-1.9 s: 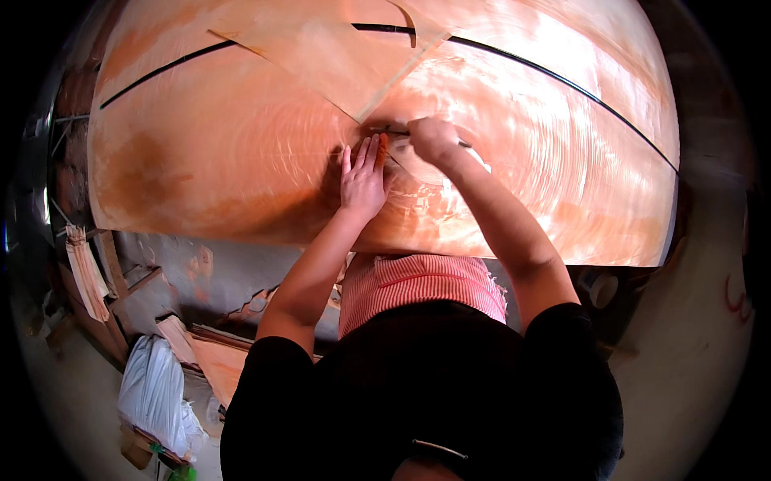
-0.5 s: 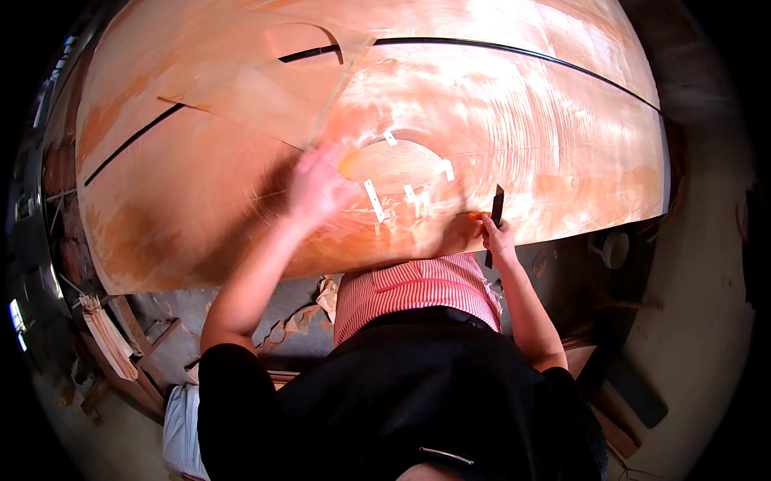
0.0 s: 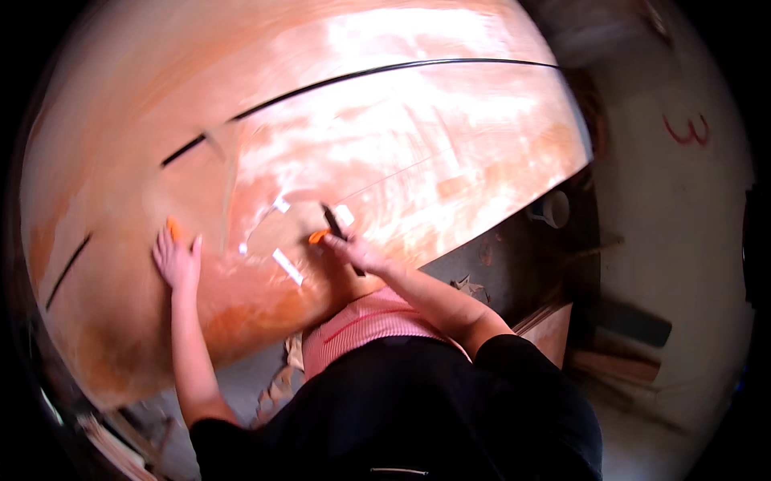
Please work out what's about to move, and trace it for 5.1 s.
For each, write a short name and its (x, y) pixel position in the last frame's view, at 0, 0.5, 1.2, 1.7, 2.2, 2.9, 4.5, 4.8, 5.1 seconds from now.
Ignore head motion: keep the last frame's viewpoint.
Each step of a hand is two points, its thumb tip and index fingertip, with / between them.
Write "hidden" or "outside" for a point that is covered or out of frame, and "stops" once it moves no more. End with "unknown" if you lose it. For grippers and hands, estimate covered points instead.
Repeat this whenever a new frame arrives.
dark-handled utility knife: (340, 234) (390, 294) (379, 352) (390, 364) hidden hidden (110, 395) (81, 359) (79, 324)
small veneer piece with leaf-shaped cutout: (166, 219) (155, 228) (185, 313) (216, 333) (239, 437) outside hidden hidden hidden
left hand: (196, 238)/(171, 220) (178, 263)/(168, 257) (223, 338)/(217, 333) (240, 352)/(236, 345) (234, 444)/(230, 439) outside (81, 403)/(78, 395) (65, 371)/(64, 364) (51, 342)/(51, 336)
right hand: (329, 241)/(324, 236) (383, 304)/(377, 303) (379, 359)/(381, 353) (394, 372)/(393, 370) (318, 392)/(312, 385) (147, 400)/(146, 399) (115, 402)/(107, 391) (81, 361)/(80, 352) (77, 322)/(80, 318)

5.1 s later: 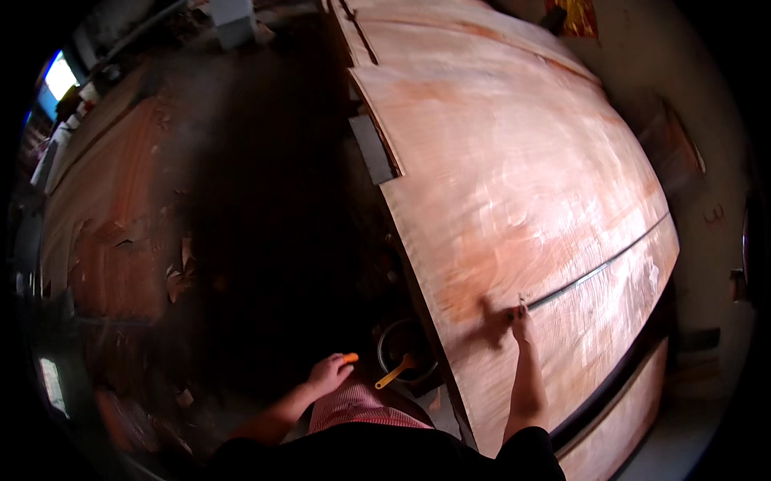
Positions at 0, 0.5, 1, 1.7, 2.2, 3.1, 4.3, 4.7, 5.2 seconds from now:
dark-handled utility knife: (520, 308) (411, 231) (472, 270) (476, 444) (495, 406) outside hidden outside outside
long black strip with green tip: (605, 263) (605, 263) (584, 300) (412, 334) (435, 397) outside outside outside outside
large veneer sheet with taped patch: (584, 271) (548, 284) (577, 297) (587, 354) (590, 365) (599, 438) outside outside outside
left hand: (351, 368)/(349, 358) (392, 343)/(392, 309) (384, 397)/(379, 395) (430, 384)/(427, 382) (449, 450)/(451, 435) (484, 475)/(474, 478) outside outside outside
right hand: (513, 308)/(508, 306) (385, 214)/(390, 196) (464, 275)/(473, 259) (481, 437)/(483, 429) (489, 401)/(486, 398) outside outside outside outside

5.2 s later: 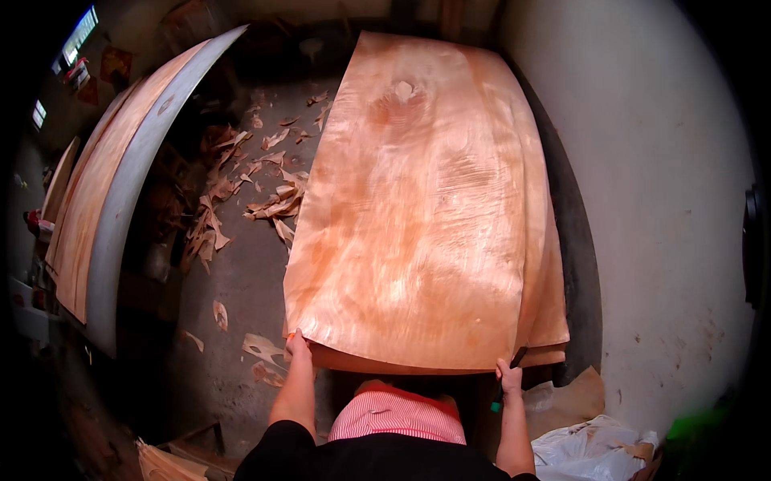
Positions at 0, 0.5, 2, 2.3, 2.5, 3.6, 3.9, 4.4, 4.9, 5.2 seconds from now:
long black strip with green tip: (498, 398) (504, 387) (509, 375) (510, 380) (501, 382) (565, 273) (508, 234) (486, 253) (500, 279) (415, 278)
large veneer sheet with taped patch: (416, 198) (412, 242) (390, 263) (403, 269) (419, 273) (438, 176) stops
left hand: (298, 328)/(298, 330) (336, 341)/(338, 343) (333, 339)/(334, 345) (335, 343)/(333, 349) (337, 349)/(342, 357) (442, 388)/(433, 380) (399, 386)/(391, 376) (318, 413)/(309, 403) (288, 430)/(281, 420) (256, 423)/(251, 414)
right hand: (500, 359)/(502, 361) (505, 350)/(507, 349) (505, 351)/(514, 348) (504, 352)/(518, 345) (499, 354)/(513, 351) (547, 420)/(551, 425) (510, 416)/(508, 423) (498, 438)/(498, 444) (467, 450)/(467, 455) (396, 426)/(393, 440)

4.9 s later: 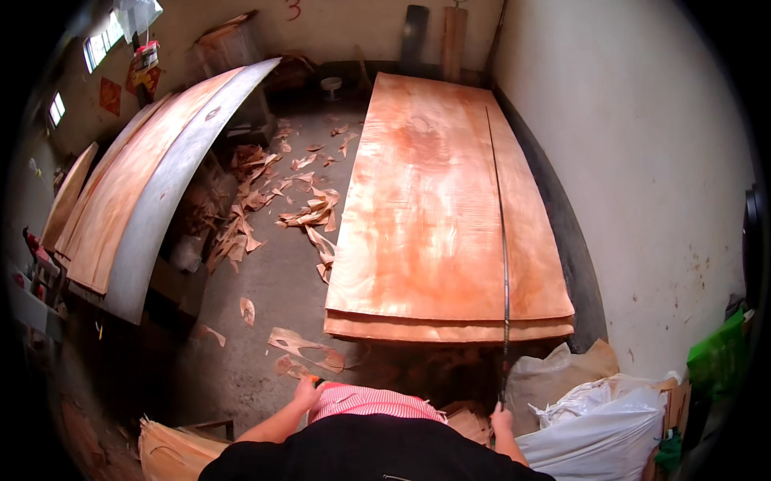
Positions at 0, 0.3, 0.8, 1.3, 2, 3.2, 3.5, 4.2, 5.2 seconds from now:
long black strip with green tip: (504, 240) (439, 234) (351, 197) (229, 148) (164, 165) (158, 160) (158, 156) (158, 170) (169, 208)
large veneer sheet with orange streaks: (130, 174) (130, 174) (130, 174) (130, 174) (99, 211) (92, 203) (91, 211) (122, 216) (155, 212)
left hand: (324, 386)/(316, 380) (290, 383)/(284, 377) (211, 374)/(207, 373) (173, 324)/(170, 325) (117, 292)/(106, 295) (82, 263)/(86, 265) (93, 270)/(97, 274) (152, 303)/(157, 313) (170, 228)/(170, 225)
right hand: (498, 403)/(497, 412) (430, 374)/(427, 391) (340, 314)/(340, 327) (236, 228)/(239, 234) (186, 228)/(188, 236) (174, 242)/(177, 245) (174, 242)/(177, 245) (168, 238)/(170, 245) (208, 212)/(210, 204)

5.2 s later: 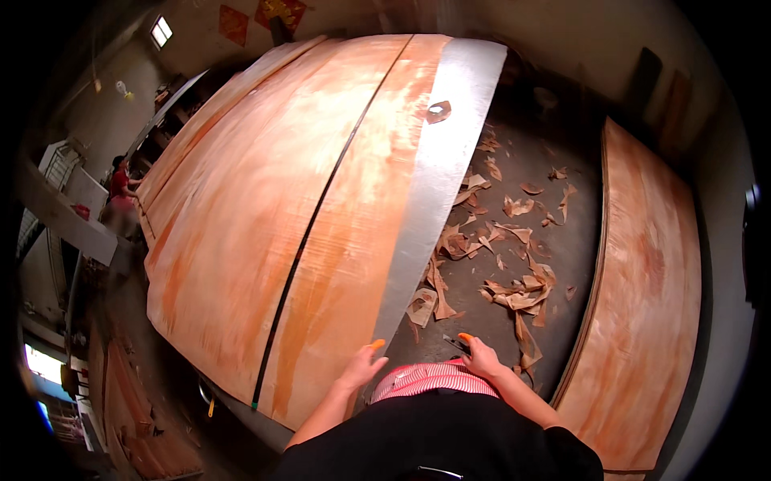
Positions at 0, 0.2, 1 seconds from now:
dark-handled utility knife: (459, 345) (487, 320) (548, 226)
left hand: (385, 360)/(380, 346) (426, 342)/(423, 329) (441, 149)/(426, 142)
right hand: (463, 356)/(465, 338) (494, 330)/(494, 316) (548, 232)/(548, 224)

